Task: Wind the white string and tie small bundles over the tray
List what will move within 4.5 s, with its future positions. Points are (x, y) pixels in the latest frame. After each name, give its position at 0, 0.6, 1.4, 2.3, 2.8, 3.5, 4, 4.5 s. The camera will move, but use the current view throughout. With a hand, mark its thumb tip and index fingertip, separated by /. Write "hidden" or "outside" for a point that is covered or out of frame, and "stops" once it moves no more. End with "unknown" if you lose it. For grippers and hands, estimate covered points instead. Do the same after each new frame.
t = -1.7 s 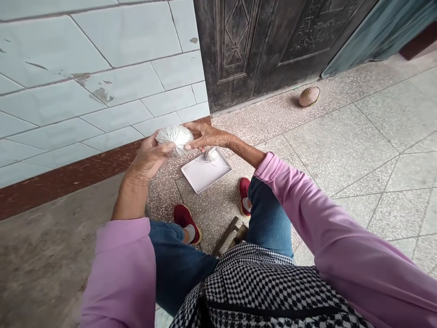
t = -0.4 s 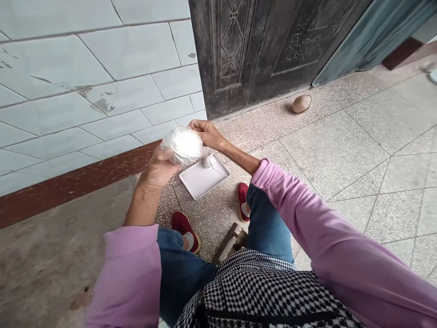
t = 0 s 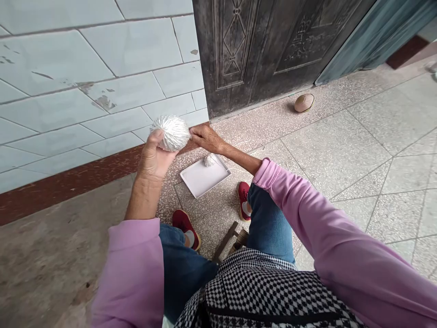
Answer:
large ball of white string: (171, 133) (178, 139) (188, 146) (162, 138) (183, 155) (183, 147) (160, 134) (179, 148)
right hand: (190, 137)/(194, 142) (183, 133)/(192, 142) (177, 124)/(193, 132) (178, 151)/(193, 157) (177, 141)/(186, 148) (175, 124)/(190, 133) (176, 151)/(185, 159) (176, 137)/(191, 143)

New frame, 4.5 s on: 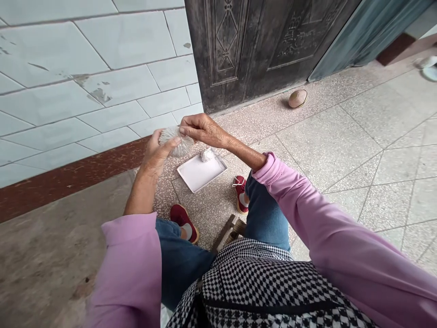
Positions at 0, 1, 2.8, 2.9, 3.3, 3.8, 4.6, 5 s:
large ball of white string: (175, 141) (182, 143) (169, 142) (175, 145) (186, 155) (175, 138) (154, 132) (167, 138)
left hand: (181, 137)/(173, 131) (167, 130)/(185, 128) (183, 141)/(163, 132) (187, 147)/(173, 135) (193, 160)/(189, 144) (165, 130)/(175, 122) (145, 123)/(150, 125) unknown
right hand: (172, 130)/(186, 136) (166, 119)/(188, 129) (174, 137)/(185, 145) (175, 135)/(187, 142) (175, 143)/(185, 144) (164, 125)/(184, 128) (183, 142)/(188, 146) (172, 140)/(181, 148)

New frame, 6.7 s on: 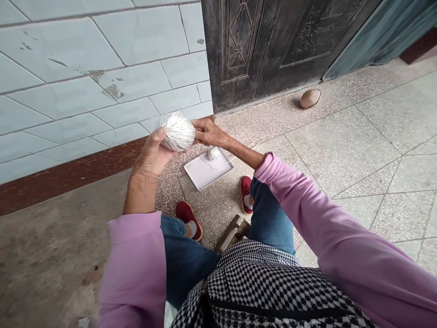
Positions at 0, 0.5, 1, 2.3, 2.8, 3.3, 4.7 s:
large ball of white string: (177, 131) (169, 129) hidden (182, 133) (167, 129) (181, 139) (167, 126)
left hand: (165, 128)/(174, 126) (161, 125)/(160, 120) unknown
right hand: (184, 134)/(187, 135) (187, 140)/(193, 146) (184, 136)/(195, 140) (174, 117)/(193, 123) (183, 144)/(189, 150) (172, 120)/(187, 132) (182, 137)/(193, 140)

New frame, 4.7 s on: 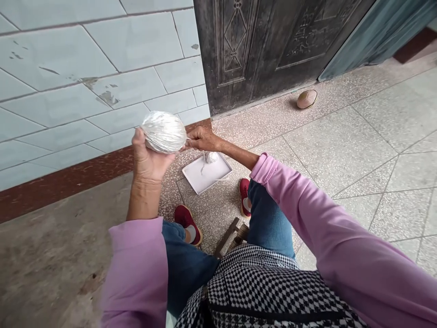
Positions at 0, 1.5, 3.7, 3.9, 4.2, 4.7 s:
large ball of white string: (164, 132) (189, 159) (166, 144) (175, 149) (188, 155) (185, 151)
left hand: (142, 127)/(166, 121) (194, 159)/(192, 148) (177, 134)/(159, 135) (188, 142)/(172, 141) (183, 139)/(188, 144) (193, 151)/(183, 137)
right hand: (180, 141)/(191, 144) (172, 148)/(188, 146) (184, 150)/(190, 157) (182, 151)/(190, 155) (164, 137)/(185, 141) (166, 140)/(189, 141)

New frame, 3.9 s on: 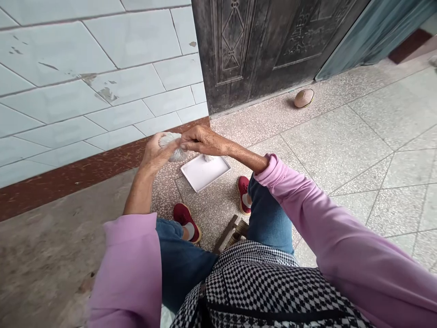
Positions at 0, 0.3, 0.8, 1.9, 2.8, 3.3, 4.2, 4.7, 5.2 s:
large ball of white string: (173, 146) (186, 151) (182, 148) (193, 157) (145, 131) (183, 122) (193, 115) (188, 128) (146, 123)
left hand: (186, 139)/(169, 138) (180, 135)/(186, 141) (191, 147)/(181, 134) (201, 165)/(193, 125) (116, 124)/(151, 126) (160, 119)/(167, 121) (166, 126)/(174, 130) (184, 123)/(185, 125) (131, 118)/(144, 116)
right hand: (180, 148)/(188, 152) (162, 133)/(182, 138) (164, 136)/(187, 137) (174, 142)/(189, 141) (181, 120)/(186, 119) (183, 127)/(178, 111) (188, 116)/(192, 110) (180, 140)/(186, 116) (233, 96)/(234, 105)

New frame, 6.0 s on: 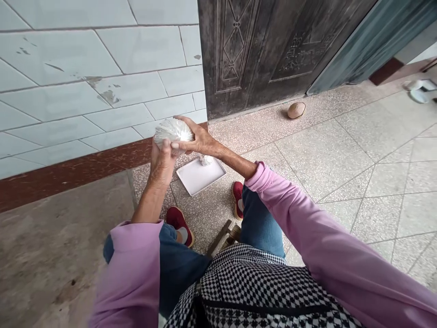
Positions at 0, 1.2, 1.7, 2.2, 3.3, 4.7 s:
large ball of white string: (173, 136) (207, 149) (203, 169) (188, 179) stops
left hand: (166, 136)/(171, 135) (163, 169)/(165, 175) (160, 178)/(160, 186) unknown
right hand: (163, 145)/(170, 120) (209, 155)/(206, 138) (206, 176)/(204, 162) (206, 164)/(200, 159) (177, 126)/(188, 131) (172, 130)/(178, 136)

